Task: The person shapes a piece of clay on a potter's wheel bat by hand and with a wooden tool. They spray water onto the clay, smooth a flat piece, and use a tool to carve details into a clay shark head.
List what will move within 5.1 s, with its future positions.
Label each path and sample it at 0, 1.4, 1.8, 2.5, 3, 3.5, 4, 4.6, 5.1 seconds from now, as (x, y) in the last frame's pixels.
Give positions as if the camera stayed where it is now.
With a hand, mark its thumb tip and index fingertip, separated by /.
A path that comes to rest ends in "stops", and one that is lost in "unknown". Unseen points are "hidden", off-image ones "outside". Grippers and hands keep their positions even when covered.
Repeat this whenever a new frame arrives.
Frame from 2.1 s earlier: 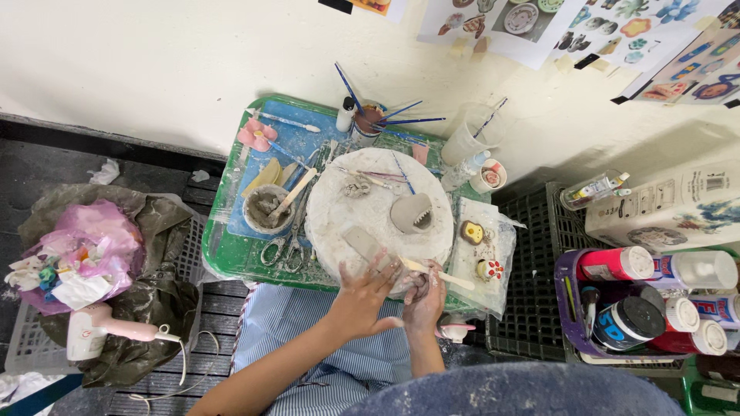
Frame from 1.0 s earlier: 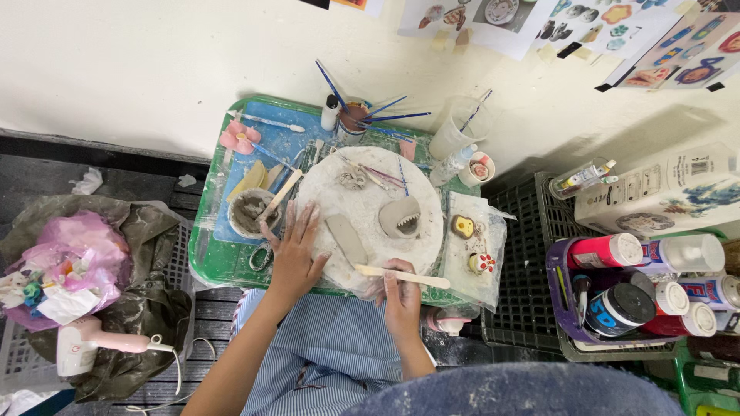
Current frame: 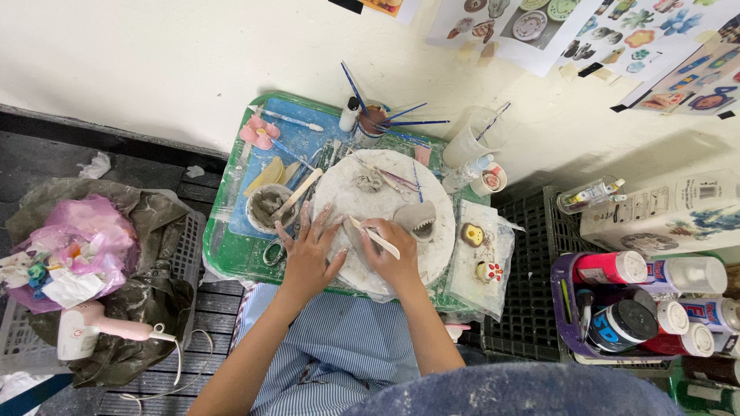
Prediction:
wooden clay knife: (373, 236) (377, 235) (376, 235) (373, 239) (377, 248) (393, 270) (409, 289) stops
right hand: (364, 231)/(366, 224) (363, 231)/(366, 222) (363, 231)/(366, 223) (362, 234)/(363, 228) (367, 242)/(367, 237) (382, 264)/(384, 258) (397, 282)/(399, 277) stops

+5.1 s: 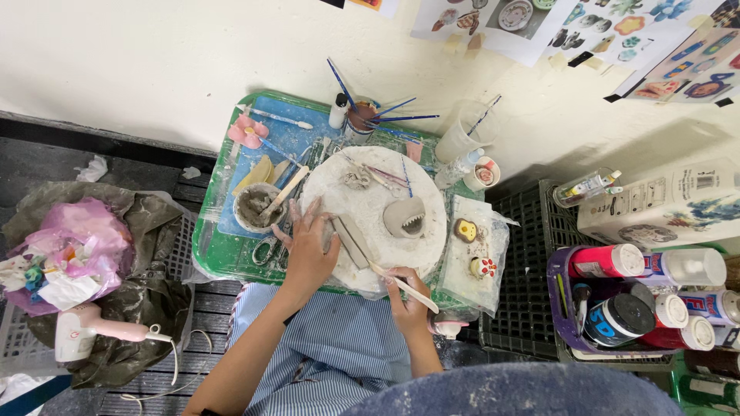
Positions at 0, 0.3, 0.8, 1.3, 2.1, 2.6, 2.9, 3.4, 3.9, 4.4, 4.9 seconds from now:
wooden clay knife: (405, 288) (403, 288) (399, 295) (407, 281) (407, 277) (406, 275) (413, 277) (421, 274) (428, 271) (429, 266) (429, 265)
long gray clay strip: (348, 244) (348, 244) (348, 244) (348, 244) (348, 235) (351, 236) (352, 234) (375, 254) stops
left hand: (338, 237)/(331, 219) (343, 241)/(333, 214) (344, 240)/(332, 216) (360, 268)/(343, 240) (363, 269)/(359, 248) (363, 268)/(357, 249) (361, 263)/(351, 241) (365, 271)/(357, 251) (333, 216)/(330, 203) (346, 247)/(332, 224) (354, 247)/(334, 230)
right hand: (390, 278)/(390, 274) (387, 279)/(390, 275) (384, 282)/(388, 278) (393, 274)/(392, 272) (394, 272)/(393, 269) (396, 270)/(394, 267) (401, 270)/(400, 267) (410, 267)/(410, 263) (416, 262)/(415, 259) stops

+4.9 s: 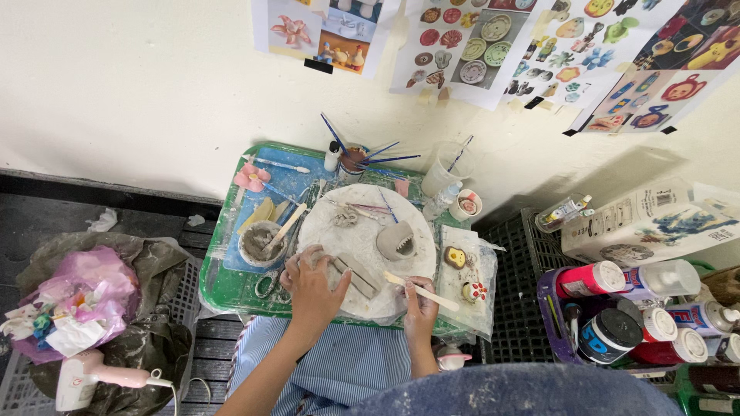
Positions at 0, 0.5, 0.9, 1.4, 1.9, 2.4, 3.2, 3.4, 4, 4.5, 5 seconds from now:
wooden clay knife: (421, 291) (418, 297) (360, 321) (346, 315) (360, 318) (391, 316) (431, 315) (415, 320) (385, 314) (369, 309) (368, 303)
left hand: (349, 276)/(330, 261) (338, 279)/(328, 259) (334, 285)/(330, 261) (335, 288)/(332, 259) (339, 286)/(340, 261) (342, 275)/(344, 267) (346, 289)/(347, 271) (333, 279)/(332, 262) (330, 289)/(314, 256) stops
right hand: (409, 284)/(408, 282) (402, 292)/(404, 286) (354, 309)/(354, 304) (345, 306)/(344, 292) (355, 303)/(357, 299) (378, 305)/(383, 304) (416, 315)/(420, 310) (399, 318)/(406, 316) (372, 312)/(379, 308) (362, 312)/(362, 298) (375, 317)/(366, 301)

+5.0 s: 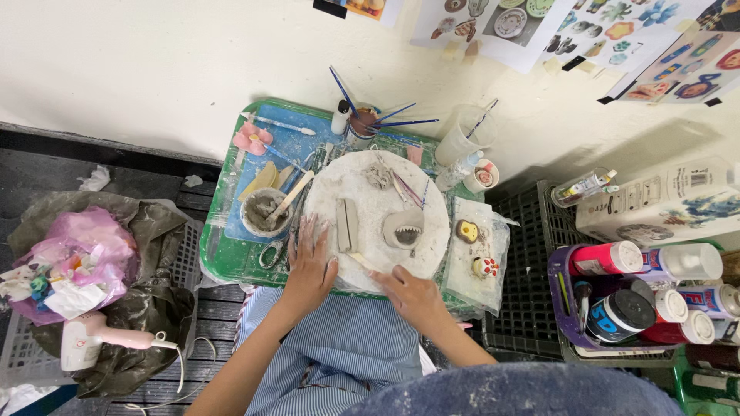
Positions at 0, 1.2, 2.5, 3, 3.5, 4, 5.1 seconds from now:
wooden clay knife: (377, 275) (365, 247) (363, 250) (367, 252) (377, 254) hidden hidden
long gray clay strip: (342, 225) (342, 225) (324, 216) (343, 247) (355, 256) (391, 252) (400, 252)
left hand: (335, 262)/(326, 226) (337, 262)/(324, 227) (321, 215)/(327, 201) (345, 255)/(340, 222) (362, 265)/(356, 229) (381, 265)/(382, 242) (390, 263)/(392, 242)
right hand: (384, 289)/(375, 273) (360, 244)/(366, 241) (362, 247)/(358, 233) (360, 246)/(356, 241) (384, 246)/(375, 242) (410, 258)/(412, 244) (404, 258)/(408, 246)

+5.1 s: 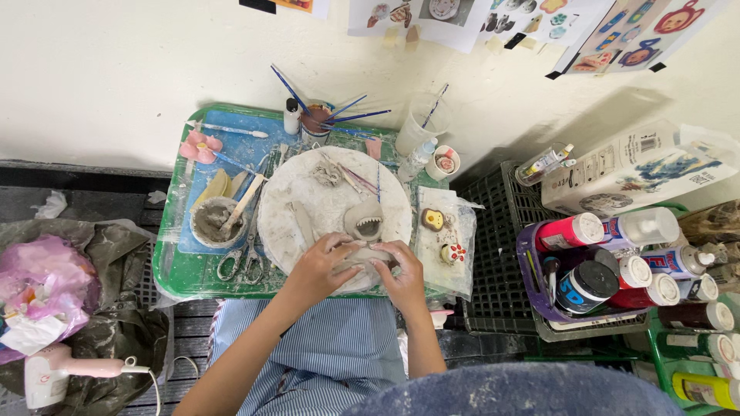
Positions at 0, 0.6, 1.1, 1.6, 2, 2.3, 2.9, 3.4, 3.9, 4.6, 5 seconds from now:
wooden clay knife: hidden hidden hidden hidden hidden hidden hidden (334, 266) (330, 262) (324, 235) (328, 240)
long gray clay strip: (364, 255) (365, 250) (368, 244) (368, 234) (366, 237) (365, 236) (355, 257) (316, 257) (290, 249) (279, 250) (289, 243)
left hand: (357, 267)/(357, 246) (357, 263)/(353, 244) (350, 253)/(346, 236) (351, 244)/(349, 227) (347, 243)/(349, 230) (345, 241)/(348, 227) (334, 258)/(338, 242) (302, 261)/(299, 239) (275, 250)/(275, 234) (264, 246)/(268, 233) (271, 237)/(275, 223)
right hand: (372, 260)/(375, 247) (373, 257)/(376, 241) (381, 255)/(387, 239) (387, 242)/(390, 230) (388, 244)/(386, 233) (388, 240)/(386, 231) (377, 266)/(373, 256) (329, 275)/(332, 261) (323, 264)/(328, 248) (323, 221)/(327, 215) (321, 191)/(325, 178)

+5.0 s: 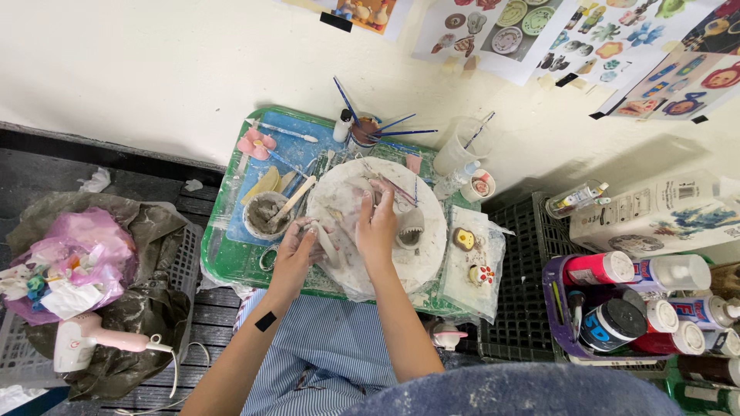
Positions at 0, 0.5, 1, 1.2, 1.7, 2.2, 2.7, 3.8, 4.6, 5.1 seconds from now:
wooden clay knife: (365, 242) (370, 249) (374, 256) (380, 264) (437, 250) (442, 216) (432, 201) (404, 274) (398, 279) (391, 272)
long gray clay strip: (325, 240) (326, 243) (322, 236) (338, 246) (401, 251) (420, 231) (422, 225) (362, 256) (373, 260) (370, 261)
left hand: (311, 232)/(316, 220) (306, 227)/(313, 218) (331, 243)/(319, 222) (346, 251)/(337, 236) (389, 259)/(390, 244) (404, 242)/(396, 215) (402, 236)/(393, 210) (363, 268)/(359, 245) (379, 270)/(372, 256) (374, 272)/(369, 257)
right hand: (367, 195)/(371, 183) (348, 223)/(353, 210) (369, 258)/(376, 242) (368, 268)/(375, 251) (427, 254)/(427, 245) (435, 223)/(432, 212) (430, 213)/(423, 205) (403, 279)/(407, 256) (400, 292)/(401, 275) (391, 290)/(389, 271)

